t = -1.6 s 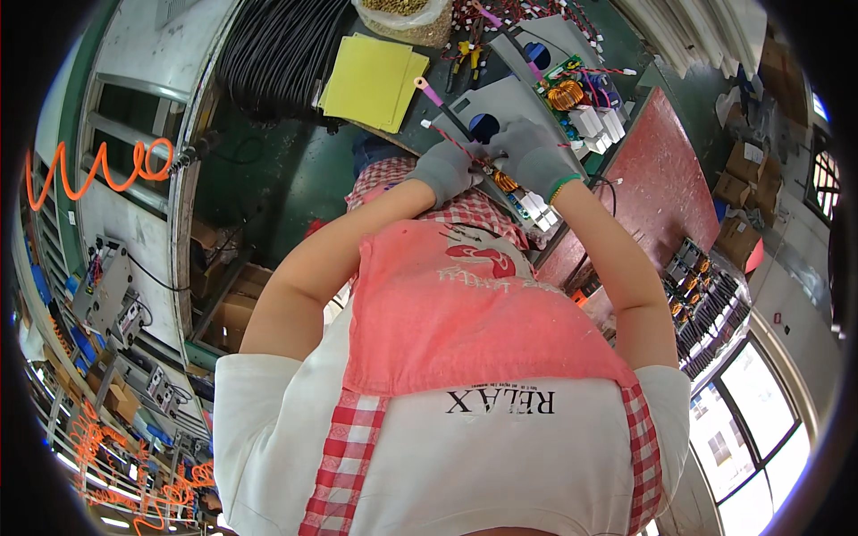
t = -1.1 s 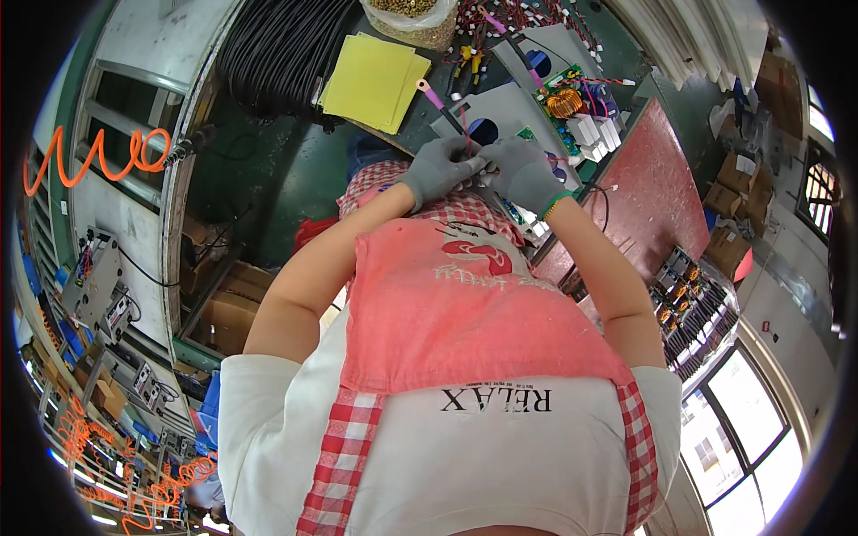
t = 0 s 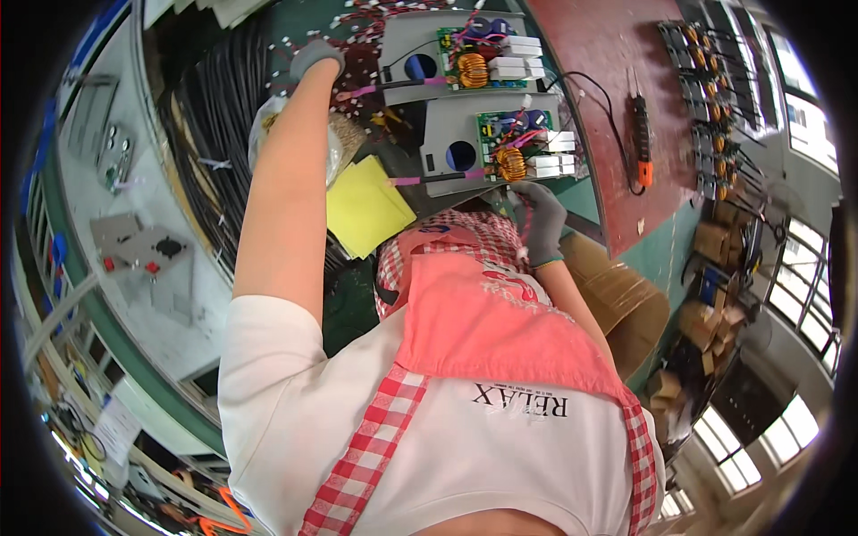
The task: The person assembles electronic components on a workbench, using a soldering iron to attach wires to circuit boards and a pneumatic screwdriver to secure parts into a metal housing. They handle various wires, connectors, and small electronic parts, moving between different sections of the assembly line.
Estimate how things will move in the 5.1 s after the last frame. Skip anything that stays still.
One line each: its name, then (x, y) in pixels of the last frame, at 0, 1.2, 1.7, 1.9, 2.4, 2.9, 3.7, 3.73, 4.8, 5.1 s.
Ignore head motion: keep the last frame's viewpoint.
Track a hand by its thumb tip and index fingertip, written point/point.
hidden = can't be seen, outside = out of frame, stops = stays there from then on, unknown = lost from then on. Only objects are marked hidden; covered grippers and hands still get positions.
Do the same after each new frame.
red wire with white connectors: hidden hidden (308, 33) outside (455, 122) hidden hidden hidden hidden hidden
left hand: (332, 55)/(323, 52) (331, 57)/(316, 56) (326, 38)/(314, 42) (323, 7)/(311, 13) (456, 144)/(446, 148) (439, 143)/(430, 139) (422, 104)/(433, 117) (418, 106)/(429, 118) (398, 91)/(406, 96) (398, 91)/(411, 96)
right hand: (514, 194)/(517, 186) (492, 191)/(495, 189) (494, 193)/(494, 187) (491, 203)/(489, 192) (463, 113)/(464, 101) (474, 77)/(473, 73) (473, 81)/(471, 79) (476, 80)/(473, 79) (465, 73)/(463, 68) (386, 92)/(403, 82)

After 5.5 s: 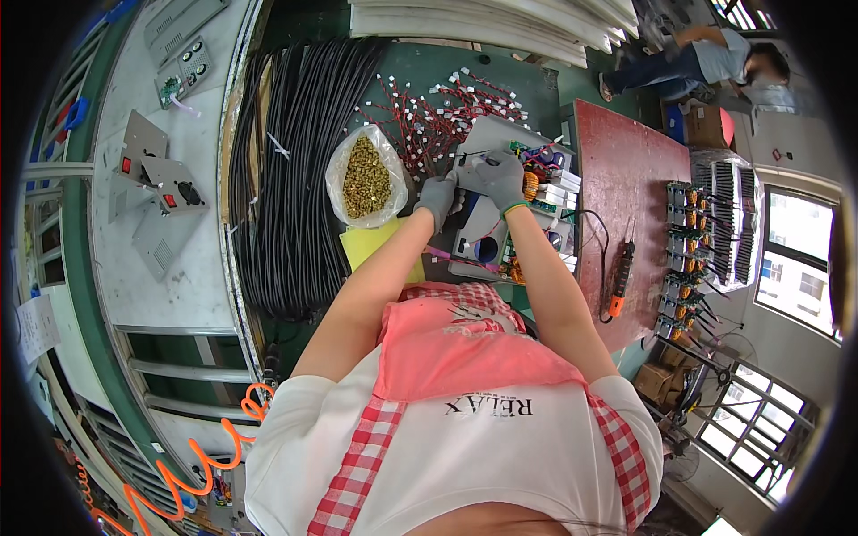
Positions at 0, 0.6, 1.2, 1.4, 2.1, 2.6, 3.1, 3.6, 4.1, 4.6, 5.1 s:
gray metal plate with circuit board: (507, 245) (507, 245) (507, 245) (507, 245) (515, 244) (508, 241) (495, 241) (500, 240) (508, 243) (488, 248) (517, 280)
left hand: (454, 171)/(461, 184) (414, 216)/(415, 211) (449, 266)/(453, 267) (451, 265)/(450, 267) (448, 260)/(447, 260) (428, 260)/(425, 260) (428, 256)/(421, 259) (457, 262)/(428, 242) (441, 252)/(436, 243) (498, 286)/(504, 281) (513, 318)/(517, 292)
right hand: (474, 159)/(481, 164) (444, 210)/(455, 200) (440, 267)/(460, 269) (454, 265)/(466, 267) (474, 253)/(481, 247) (461, 254)/(461, 246) (450, 247)/(449, 242) (456, 246)/(454, 244) (491, 284)/(484, 284) (568, 136)/(560, 135) (552, 143)/(551, 132)

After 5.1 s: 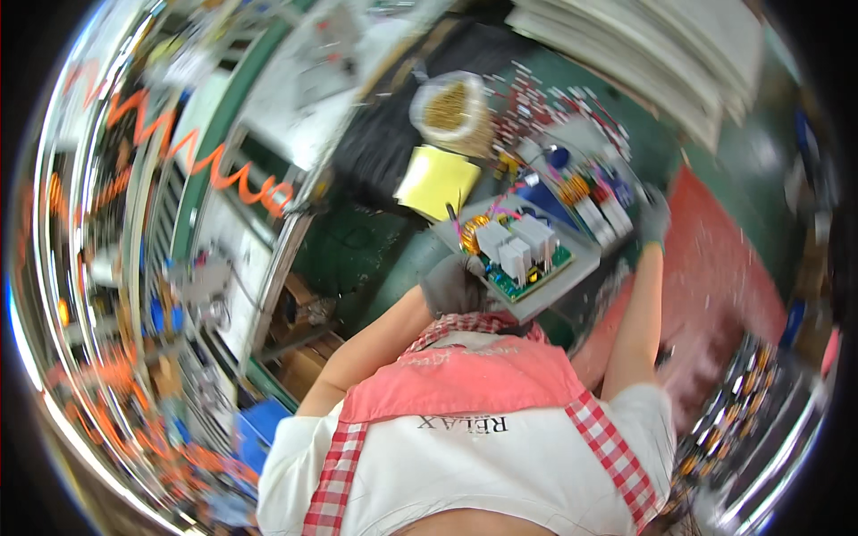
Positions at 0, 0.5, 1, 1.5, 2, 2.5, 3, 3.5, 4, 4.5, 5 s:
gray metal plate with circuit board: (516, 252) (338, 306) (291, 325) (240, 209) (250, 31) (311, 38) stops
gray metal plate with circuit board: (585, 181) (492, 182) (286, 64) (298, 68) (306, 81) stops
NBC-250 welder front panel: outside outside outside outside outside outside (402, 12) outside (210, 131) (156, 281) (174, 276)
left hand: (483, 271)/(508, 260) (346, 321)/(351, 311) (293, 340)/(293, 327) (248, 230)/(246, 225) (272, 119)/(280, 111) (334, 160)/(334, 146) (337, 155)/(333, 147) (337, 165)/(335, 143) (258, 219)/(263, 213) (172, 308)/(177, 296) (187, 283)/(193, 281)
right hand: (642, 191)/(648, 186) (552, 147)/(540, 133) (276, 29)/(281, 23) (298, 62)/(295, 55) (270, 12)/(274, 5) outside (417, 19)/(418, 4) outside (201, 132)/(209, 101) (155, 262)/(161, 250) (174, 257)/(178, 252)

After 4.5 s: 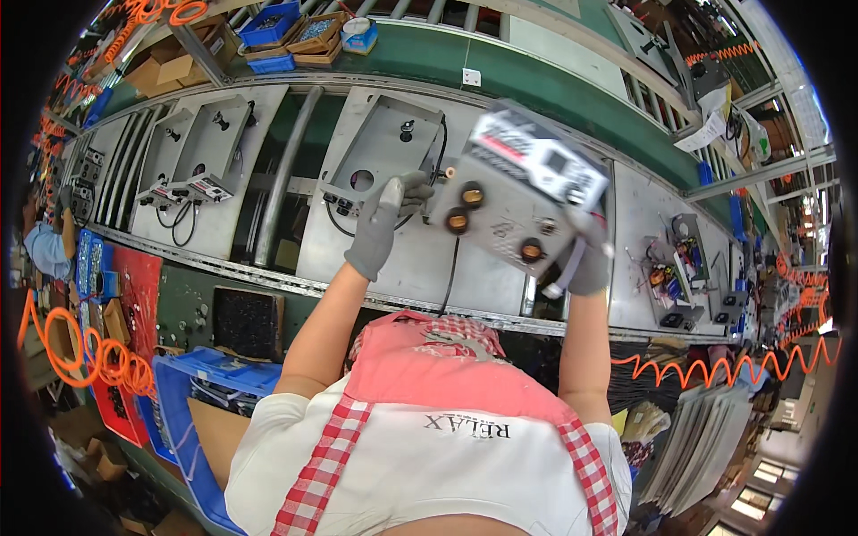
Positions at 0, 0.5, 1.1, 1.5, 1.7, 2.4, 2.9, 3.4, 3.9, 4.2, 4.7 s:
NBC-250 welder front panel: (520, 188) (471, 170) (471, 166) (465, 171) stops
pneumatic screwdriver with orange coiled hose: hidden hidden hidden hidden hidden hidden (659, 333) (636, 273) (572, 244) (555, 227) (521, 169)
left hand: (402, 185)/(422, 180) (443, 186)/(437, 183) (444, 171)/(440, 169) (306, 236)/(299, 230) (256, 314)/(242, 319) (229, 323)/(230, 322) (223, 270)/(231, 273) (378, 160)/(398, 174) (440, 173)/(458, 190) (442, 175)/(451, 198) (430, 174)/(431, 197)
right hand: (579, 207)/(566, 177) (510, 163)/(499, 149) (500, 150)/(493, 145) (553, 230)/(548, 220) (570, 305)/(563, 305) (549, 298)/(539, 298) (605, 277)/(595, 268) (704, 299)/(688, 249) (619, 270)/(650, 195) (583, 238)/(606, 171) (513, 164)/(543, 120)

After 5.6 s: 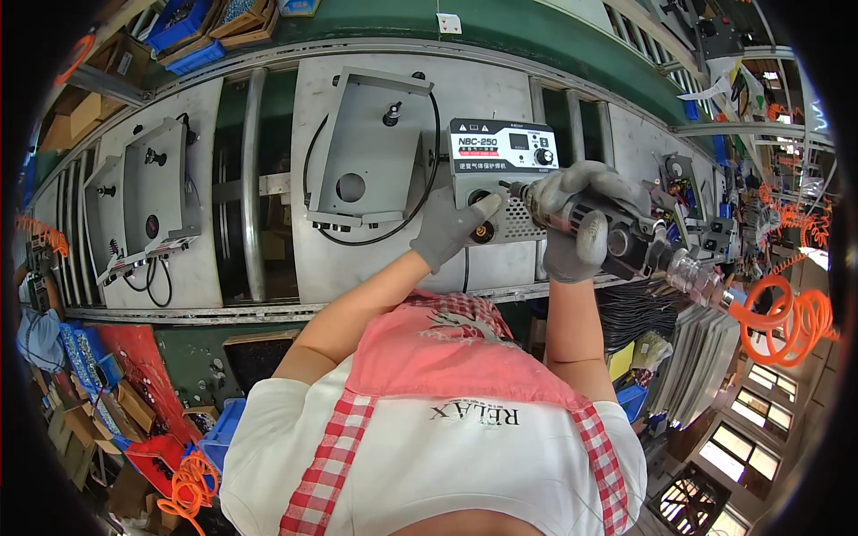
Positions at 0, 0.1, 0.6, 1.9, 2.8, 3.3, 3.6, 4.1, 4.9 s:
NBC-250 welder front panel: (504, 180) (505, 179) (497, 179) (507, 182) (507, 182) (507, 182) (507, 182) (507, 179) (497, 159)
gray welder chassis with power cord: (492, 230) (492, 230) (492, 230) (492, 230) (492, 230) (492, 230) (492, 230) (486, 222) (480, 208)
pneumatic screwdriver with orange coiled hose: (597, 225) (596, 220) (581, 213) (521, 319) (483, 332) (471, 334) (475, 332) (476, 318) (477, 315)
left hand: (496, 199)/(494, 190) (496, 199)/(493, 190) (492, 192)/(492, 183) (458, 267)/(461, 266) (449, 239)/(448, 250) (438, 243)/(445, 254) (446, 239)/(436, 250) (462, 181)/(471, 171) (415, 149)/(436, 152)
right hand: (595, 236)/(611, 173) (586, 228)/(600, 167) (560, 195)/(590, 145) (536, 328)/(509, 317) (479, 363)/(479, 341) (469, 362)/(466, 341) (469, 358)/(469, 340) (467, 339)/(466, 328) (469, 341)/(468, 330)

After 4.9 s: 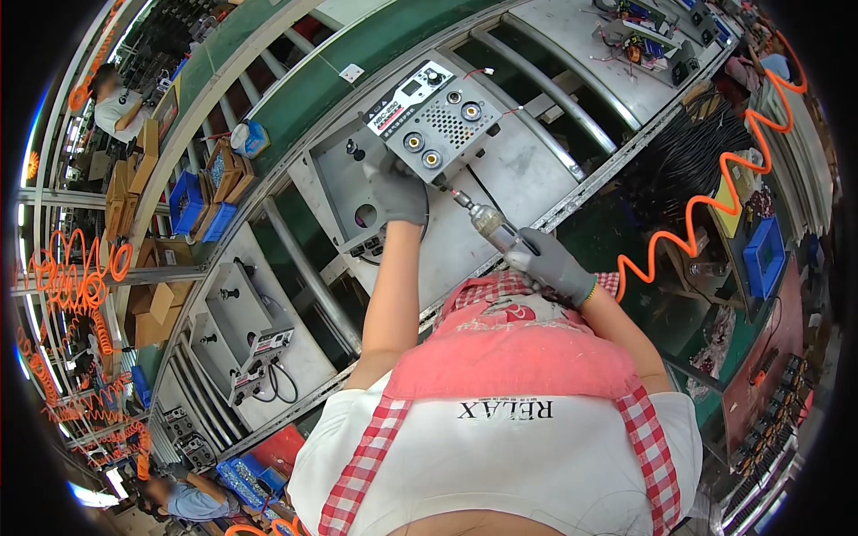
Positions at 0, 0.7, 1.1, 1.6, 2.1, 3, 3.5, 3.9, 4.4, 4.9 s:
NBC-250 welder front panel: (433, 119) (426, 124) (424, 127) (422, 115) (417, 128) stops
gray welder chassis with power cord: (457, 161) (453, 165) (451, 167) (456, 154) (449, 168) (446, 171) (446, 172) (442, 174) (456, 163) (456, 163)
pneumatic screwdriver with orange coiled hose: (503, 234) (540, 241) (548, 225) (551, 193) (538, 194) (540, 187) (536, 189) (533, 185) (643, 196) hidden
left hand: (374, 162)/(393, 152) (452, 184)/(466, 191) (470, 171)/(483, 178) (482, 98)/(469, 116) (479, 83)/(461, 95) (476, 80)/(456, 93) (478, 82)/(458, 94) (475, 80)/(453, 92) (383, 149)/(385, 136) (445, 326)/(447, 317)
right hand: (509, 260)/(511, 255) (550, 268)/(545, 255) (560, 251)/(551, 240) (560, 217)/(559, 213) (544, 215)/(547, 215) (549, 210)/(553, 211) (539, 211)/(546, 205) (537, 205)/(542, 205) (654, 200)/(651, 197) (617, 167)/(623, 165)

